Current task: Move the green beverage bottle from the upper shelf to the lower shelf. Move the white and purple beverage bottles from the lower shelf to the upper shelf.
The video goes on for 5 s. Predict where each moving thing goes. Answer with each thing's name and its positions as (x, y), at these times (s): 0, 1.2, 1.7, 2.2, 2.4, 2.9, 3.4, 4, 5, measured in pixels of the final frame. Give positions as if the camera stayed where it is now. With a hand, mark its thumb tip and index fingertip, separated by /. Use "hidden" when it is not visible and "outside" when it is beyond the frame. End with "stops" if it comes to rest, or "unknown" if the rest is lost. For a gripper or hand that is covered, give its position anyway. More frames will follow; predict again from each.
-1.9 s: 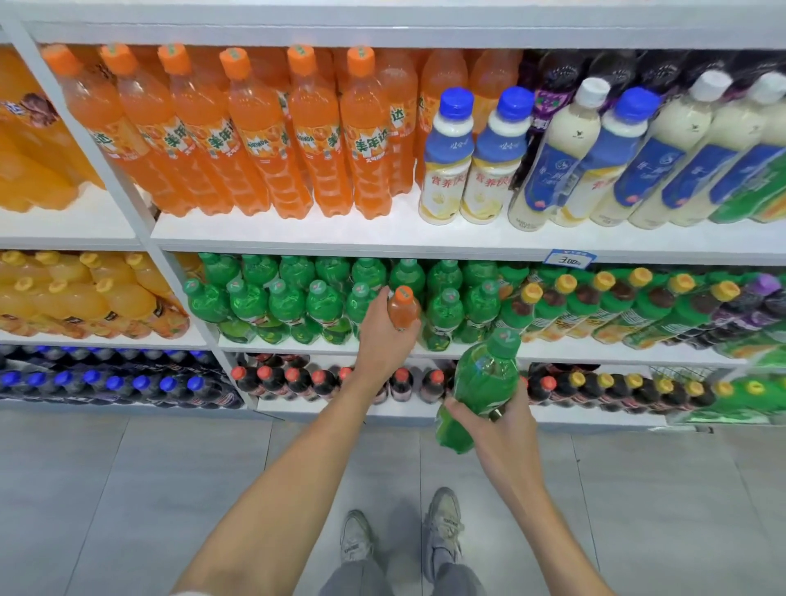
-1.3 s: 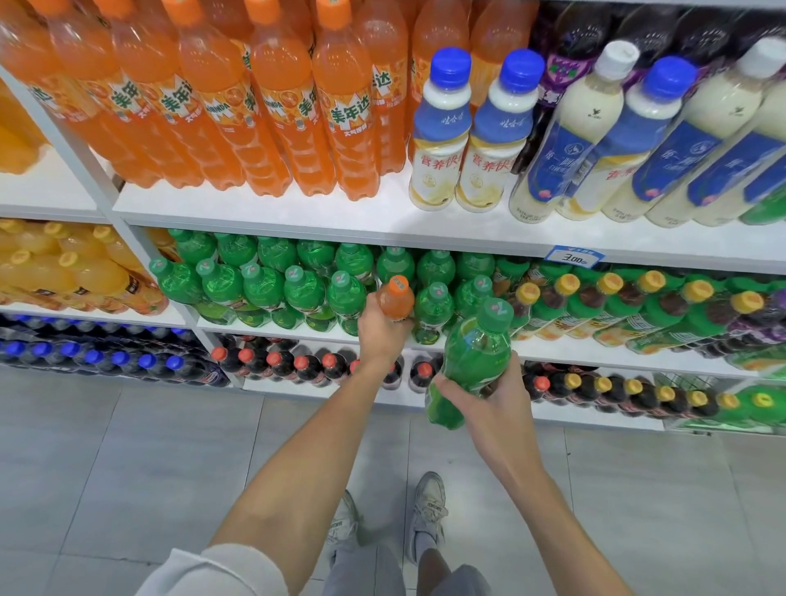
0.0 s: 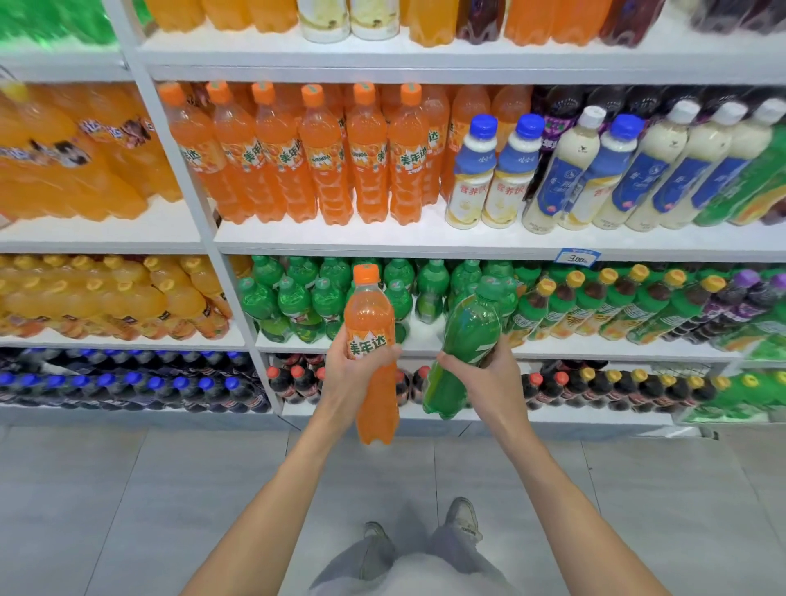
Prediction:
green soda bottle: (465, 345) (433, 335) (441, 328) (442, 326) (443, 327) (453, 330) stops
orange Mirinda bottle: (371, 354) (341, 289) (328, 290) (331, 298) (328, 292) (324, 279) (323, 257) (327, 218) (278, 171)
left hand: (399, 349)/(383, 332) (361, 292)/(355, 281) (346, 294)/(342, 283) (349, 299)/(347, 292) (348, 292)/(345, 287) (348, 278)/(345, 265) (349, 254)/(349, 243) (354, 214)/(354, 196) (303, 146)/(298, 131)
right hand: (437, 355)/(464, 333) (407, 332)/(430, 316) (409, 321)/(433, 312) (408, 323)/(424, 325) (411, 324)/(425, 328) (417, 322)/(437, 323) (411, 308)/(437, 300) (419, 245)/(448, 236) (397, 173)/(425, 166)

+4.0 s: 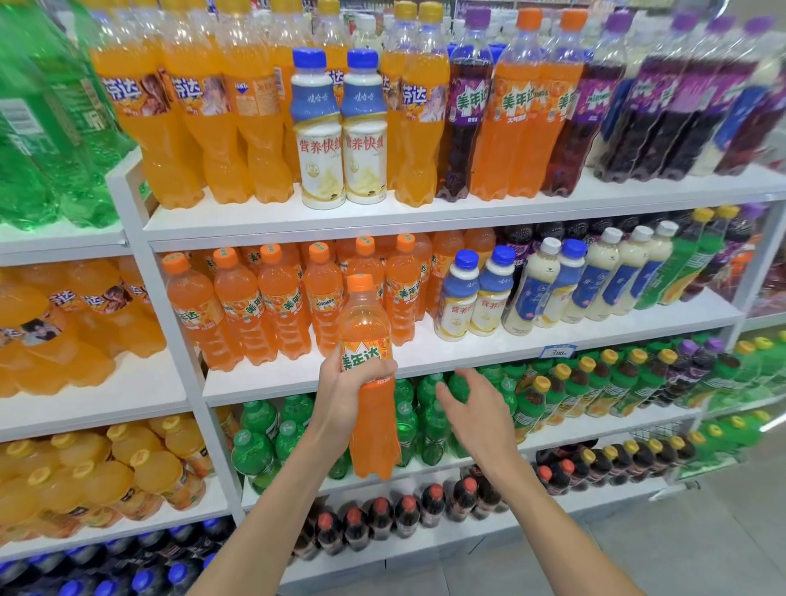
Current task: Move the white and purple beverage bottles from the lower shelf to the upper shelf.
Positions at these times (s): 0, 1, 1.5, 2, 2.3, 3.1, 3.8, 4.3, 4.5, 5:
orange Mirinda bottle: (367, 375) (319, 341) (404, 309) (421, 309) (416, 305) (451, 289) (443, 290) (435, 280) stops
white blue-capped drink bottle: (457, 296) (457, 296) (460, 291) (443, 298) (447, 301) (501, 303) (496, 310) (503, 312) (504, 315) (516, 313)
left hand: (393, 367)/(380, 344) (347, 317)/(316, 290) (432, 292)/(400, 277) (445, 296)/(415, 278) (441, 291)/(410, 270) (477, 287)/(451, 278) (462, 307)/(443, 305) (454, 302)/(444, 324) (454, 304)/(441, 323) (457, 311)/(449, 330)
right hand: (442, 377)/(461, 361) (414, 315)/(431, 303) (456, 288)/(472, 266) (434, 306)/(457, 285) (434, 314)/(456, 293) (486, 310)/(499, 289) (485, 316)/(500, 297) (494, 316)/(509, 300) (493, 317)/(510, 301) (510, 320)/(524, 299)

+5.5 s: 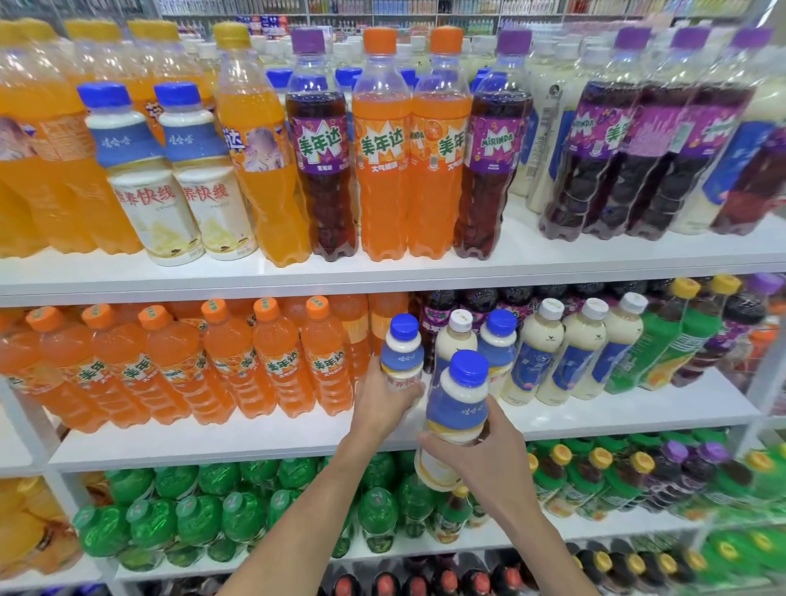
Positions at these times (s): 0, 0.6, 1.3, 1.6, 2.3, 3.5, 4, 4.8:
white blue-capped drink bottle: (453, 419) (460, 431) (523, 471) (666, 462) outside (714, 238) (636, 233) (671, 183)
white blue-capped drink bottle: (402, 360) (394, 410) (430, 454) (598, 442) outside (713, 236) (615, 245) (610, 172)
left hand: (423, 387)/(398, 362) (410, 419)/(402, 398) (459, 442)/(455, 408) (568, 430)/(550, 402) outside/(768, 327) (665, 258)/(613, 256) (591, 266)/(537, 262) (624, 197)/(581, 167)
right hand: (424, 439)/(447, 401) (429, 446)/(447, 408) (491, 459)/(525, 426) (609, 447)/(635, 411) outside (675, 257)/(663, 228) (601, 251)/(602, 218) (629, 200)/(661, 172)

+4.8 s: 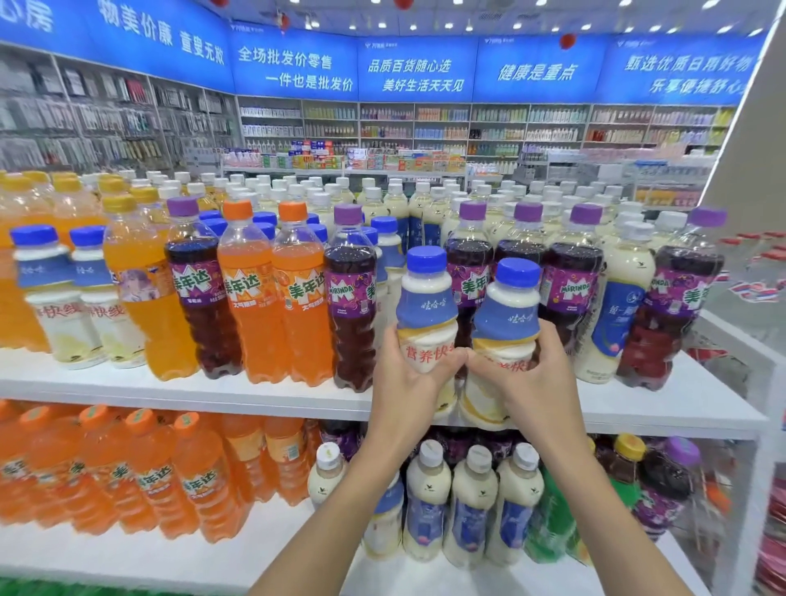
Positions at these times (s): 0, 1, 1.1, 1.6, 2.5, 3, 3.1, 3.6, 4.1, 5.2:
white blue-capped drink bottle: (502, 344) (493, 331) stops
orange Mirinda bottle: (302, 295) (302, 295) (302, 295) (302, 295) (302, 295) (305, 291) (307, 293) (291, 301) (282, 321) (249, 509)
purple Mirinda bottle: (351, 299) (351, 299) (351, 299) (351, 299) (352, 290) (358, 289) (360, 290) (353, 300) (343, 318) (341, 531)
left hand: (463, 351)/(428, 317) (446, 354)/(416, 319) (444, 358)/(414, 318) (419, 384)/(388, 340) (309, 249)/(263, 214) (312, 232)/(280, 217) (312, 232)/(286, 222) (319, 289)/(271, 248) (305, 329)/(275, 290) (279, 511)/(243, 475)
right hand: (467, 356)/(502, 330) (460, 364)/(499, 343) (459, 364)/(498, 344) (468, 393)/(506, 386) (321, 348)/(369, 298) (324, 334)/(372, 305) (327, 334)/(372, 305) (320, 336)/(361, 305) (310, 347)/(339, 318) (313, 556)/(328, 511)

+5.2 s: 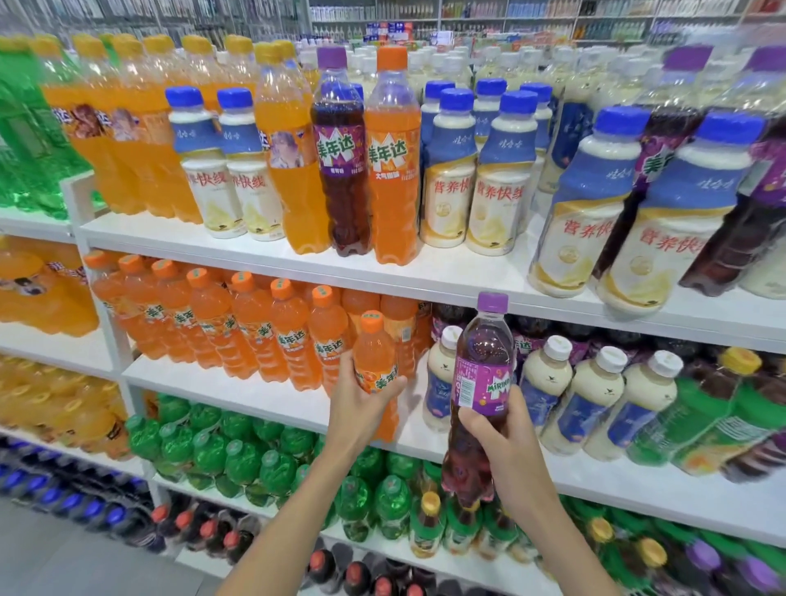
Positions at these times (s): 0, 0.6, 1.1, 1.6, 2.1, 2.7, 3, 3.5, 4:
orange Mirinda bottle: (376, 374) (375, 345) (375, 338) (371, 338) (371, 345) stops
purple Mirinda bottle: (480, 398) (466, 400) (463, 406) (472, 411) (492, 410) (544, 442) (563, 452) (575, 455) (568, 450)
white-capped milk tea bottle: (442, 379) (442, 379) (442, 379) (442, 379) (442, 379) (445, 373) (441, 367) stops
left hand: (408, 378)/(373, 344) (400, 364)/(376, 346) (400, 360)/(380, 383) (388, 365)/(380, 380) (402, 387)/(389, 408) (466, 398)/(436, 368) (460, 392)/(436, 365) (456, 386)/(434, 367) (510, 408)/(484, 377)
right hand: (459, 412)/(467, 380) (441, 410)/(455, 385) (445, 425)/(457, 392) (448, 429)/(462, 398) (469, 429)/(487, 401) (518, 457)/(535, 429) (534, 463)/(552, 438) (550, 470)/(564, 445) (539, 463)/(557, 446)

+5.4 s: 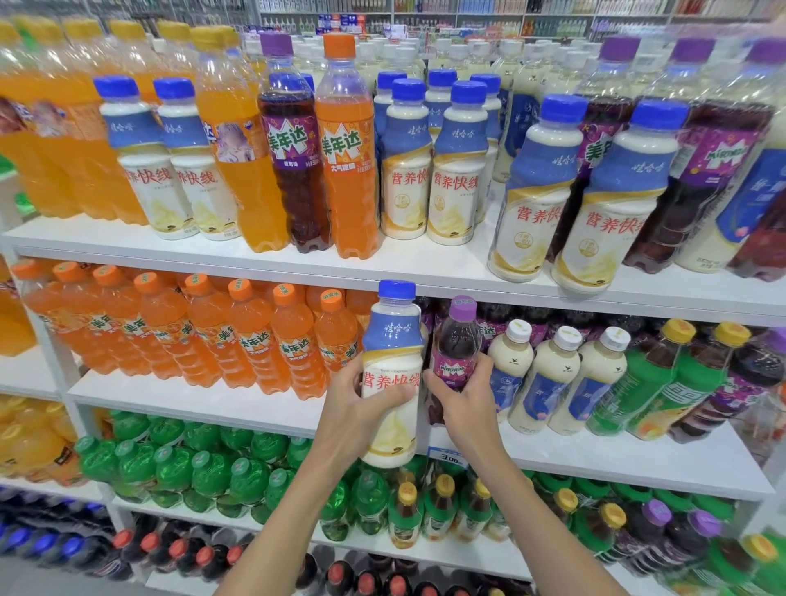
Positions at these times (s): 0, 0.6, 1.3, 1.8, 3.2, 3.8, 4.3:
white blue-capped drink bottle: (393, 374) (392, 366) (409, 361) (440, 343) (423, 186) (421, 184) (415, 177)
purple Mirinda bottle: (453, 358) (449, 348) (454, 344) (474, 343) stops
left hand: (413, 392)/(403, 363) (413, 391)/(405, 360) (430, 385)/(422, 356) (457, 376)/(442, 341) (448, 216)/(400, 184) (441, 238)/(393, 197) (427, 223)/(400, 192)
right hand: (428, 372)/(456, 352) (428, 367)/(462, 355) (429, 370)/(453, 358) (468, 370)/(482, 345) (504, 234)/(552, 212) (497, 229)/(565, 203) (495, 226)/(544, 216)

